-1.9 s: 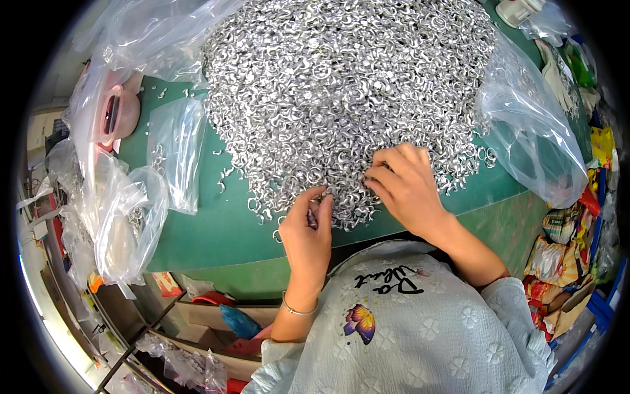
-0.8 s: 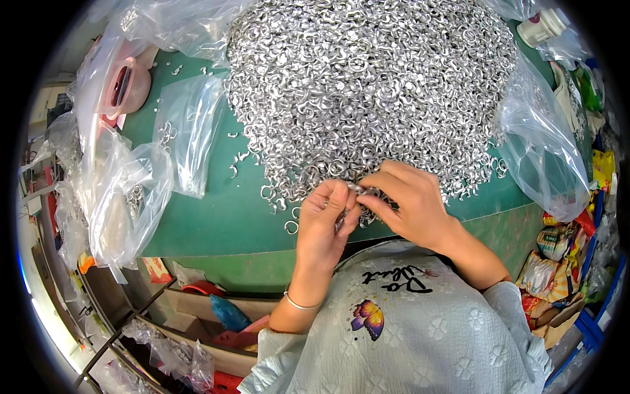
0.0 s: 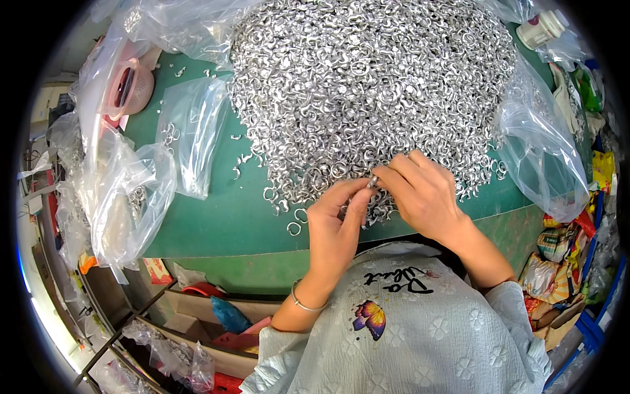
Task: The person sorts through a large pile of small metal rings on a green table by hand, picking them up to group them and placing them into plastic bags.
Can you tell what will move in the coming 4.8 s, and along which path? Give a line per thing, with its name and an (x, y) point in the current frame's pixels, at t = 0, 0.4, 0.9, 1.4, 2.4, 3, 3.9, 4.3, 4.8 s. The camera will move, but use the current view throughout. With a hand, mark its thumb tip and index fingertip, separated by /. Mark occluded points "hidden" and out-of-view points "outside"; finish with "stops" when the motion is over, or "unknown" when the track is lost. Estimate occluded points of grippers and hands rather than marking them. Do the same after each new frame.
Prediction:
handful of small silver metal pieces: (345, 207) (349, 207) (350, 199) (358, 210) (316, 202) (309, 214) (319, 219) (327, 219) (342, 218)
left hand: (366, 191)/(368, 184) (365, 182)/(365, 171) (346, 169)/(364, 170) (357, 184)/(376, 192) (330, 183)/(326, 178) (309, 197)/(318, 196) (338, 206)/(333, 199) (341, 207)/(335, 197) (363, 205)/(355, 190)
right hand: (384, 183)/(384, 175) (384, 184)/(386, 170) (395, 176)/(386, 169) (409, 159)/(390, 168) (388, 160)/(388, 153) (377, 174)/(378, 161) (373, 169)/(374, 159) (398, 158)/(400, 166) (407, 167)/(404, 173)

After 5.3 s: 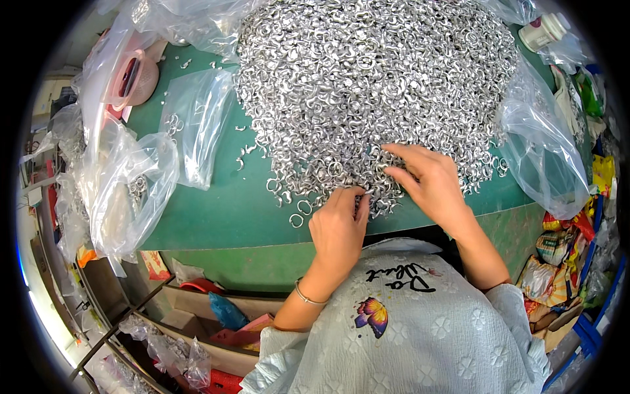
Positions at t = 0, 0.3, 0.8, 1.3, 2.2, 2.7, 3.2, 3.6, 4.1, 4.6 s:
handful of small silver metal pieces: (355, 205) (344, 209) (338, 215) (325, 212) (328, 220) (329, 224) (324, 222) (327, 216) (322, 215) (300, 213)
handful of small silver metal pieces: (396, 164) (390, 165) (387, 185) (410, 175) (416, 179) (419, 182) (395, 178) (383, 175) (405, 170) hidden
left hand: (364, 198)/(360, 192) (356, 196)/(353, 193) (337, 213)/(346, 214) (342, 197)/(354, 193) (368, 198)/(374, 193) (343, 212)/(330, 202) (336, 210)/(329, 203) (338, 206)/(332, 199) (335, 200)/(331, 194) (313, 195)/(317, 195)
right hand: (391, 169)/(392, 162) (390, 167)/(389, 161) (380, 194)/(378, 181) (409, 160)/(398, 154) (407, 156)/(405, 153) (386, 179)/(387, 176) (379, 175)/(374, 164) (364, 173)/(362, 168) (386, 170)/(388, 170) (356, 191)/(352, 180)

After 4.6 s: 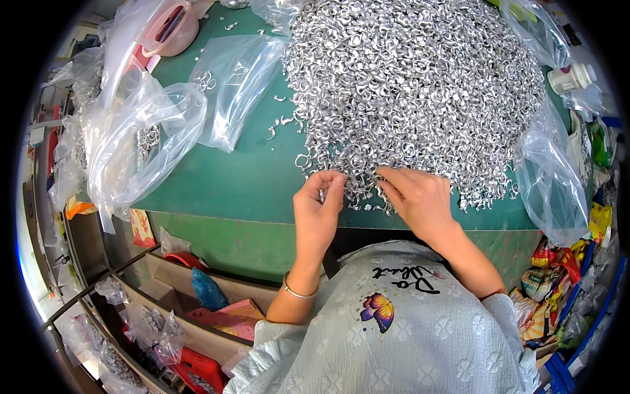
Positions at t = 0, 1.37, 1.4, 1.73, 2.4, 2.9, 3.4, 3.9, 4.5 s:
handful of small silver metal pieces: (323, 195) (343, 182) (343, 182) hidden hidden hidden (384, 192) (336, 194) (321, 183)
left hand: (340, 179)/(343, 180) (352, 174)/(347, 166) (355, 173)/(349, 164) (373, 166)/(359, 156) (372, 146)/(367, 148) (411, 166)/(400, 158) (389, 172)/(398, 178) (352, 177)/(357, 171) (335, 163)/(330, 155)
right hand: (383, 183)/(383, 172) (409, 159)/(405, 154) (414, 157)/(409, 152) (429, 149)/(429, 150) (434, 141)/(434, 142) (427, 140)/(421, 144) (440, 151)/(430, 166) (408, 163)/(407, 158) (386, 169)/(387, 162)

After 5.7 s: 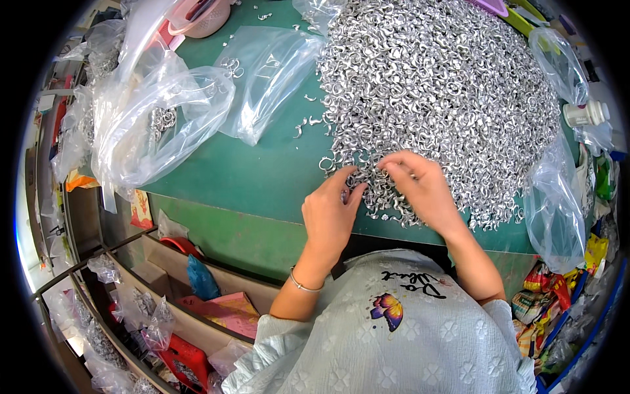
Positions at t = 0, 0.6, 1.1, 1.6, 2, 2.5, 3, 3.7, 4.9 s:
handful of small silver metal pieces: (345, 193) (348, 188) (335, 185) (333, 167) (333, 181) (342, 189) (342, 191) (346, 194) (336, 151)
handful of small silver metal pieces: hidden hidden (431, 180) (412, 180) (398, 180) (401, 181) (404, 183) (408, 186) (419, 151)
left hand: (360, 185)/(353, 172) (357, 181)/(350, 172) (350, 172)/(342, 161) (349, 157)/(341, 149) (352, 166)/(355, 167) (363, 179)/(363, 167) (363, 180)/(368, 174) (365, 178)/(365, 173) (348, 141)/(343, 132)
right hand: (385, 164)/(383, 168) (382, 175)/(386, 164) (437, 149)/(425, 168) (411, 161)/(397, 167) (370, 175)/(370, 163) (374, 176)/(372, 170) (373, 182)/(372, 170) (380, 178)/(385, 173) (394, 142)/(386, 146)

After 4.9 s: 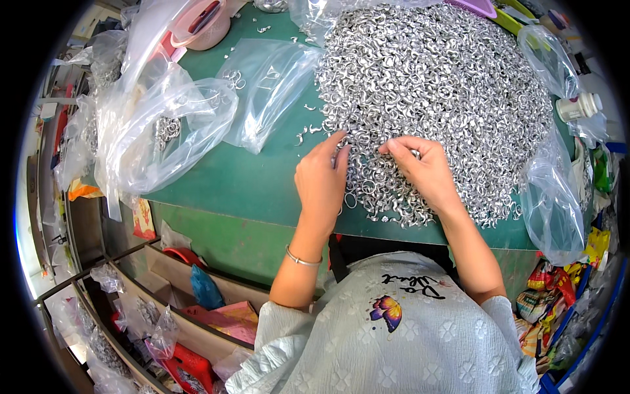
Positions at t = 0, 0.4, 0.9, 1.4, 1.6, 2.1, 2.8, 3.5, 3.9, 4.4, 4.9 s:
handful of small silver metal pieces: (336, 158) (327, 152) (330, 181) (308, 189) (307, 191) (318, 192) (378, 187) (251, 186) (342, 193) (507, 218) hidden
handful of small silver metal pieces: (414, 155) (409, 157) (403, 159) (406, 167) (390, 156) (387, 153) (386, 184) hidden hidden hidden hidden
left hand: (346, 148)/(341, 140) (345, 144)/(338, 140) (323, 154)/(338, 158) (297, 158)/(307, 156) (294, 159)/(304, 175) (306, 163)/(316, 162) (359, 161)/(378, 146) (233, 164)/(239, 167) (325, 162)/(337, 167) (517, 217)/(541, 205) (392, 169)/(399, 156)
right hand: (390, 147)/(383, 151) (378, 140)/(381, 127) (378, 158)/(376, 150) (397, 137)/(391, 153) (367, 152)/(365, 150) (363, 158)/(362, 154) (406, 170)/(387, 155) (438, 165)/(437, 145) (421, 169)/(406, 156) (499, 193)/(496, 178) (581, 189)/(573, 176)

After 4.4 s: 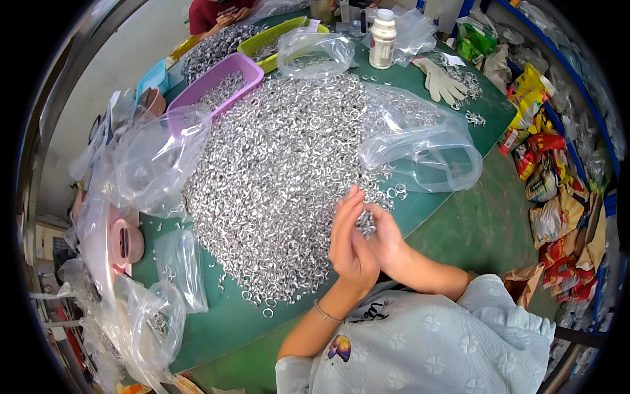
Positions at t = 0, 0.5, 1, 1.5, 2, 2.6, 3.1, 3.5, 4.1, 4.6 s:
thin silver ring: (268, 312) (268, 312) (268, 312) (268, 312) (268, 312) (268, 312) (268, 312) (269, 312) (248, 327) (245, 326)
thin silver ring: (271, 301) (271, 301) (271, 301) (271, 301) (271, 301) (271, 301) (271, 301) (271, 301) (271, 301) (251, 318)
few silver metal rings: hidden hidden hidden hidden hidden hidden hidden (298, 245) (279, 277) (264, 290)
left hand: (352, 226)/(357, 199) (269, 268)/(264, 259) (321, 262)/(308, 245) (294, 279)/(288, 273) (294, 283)/(290, 272) (277, 263)/(266, 256) (250, 293)/(241, 285) (276, 308)/(266, 307) (264, 319)/(254, 314) (251, 313)/(252, 309)
right hand: (359, 203)/(344, 199) (444, 93)/(431, 93) (334, 258)/(323, 243) (351, 229)/(347, 222) (315, 253)/(312, 245) (311, 236)/(309, 233) (310, 219)/(302, 223) (303, 249)/(299, 237) (269, 268)/(272, 269) (265, 294)/(261, 287)

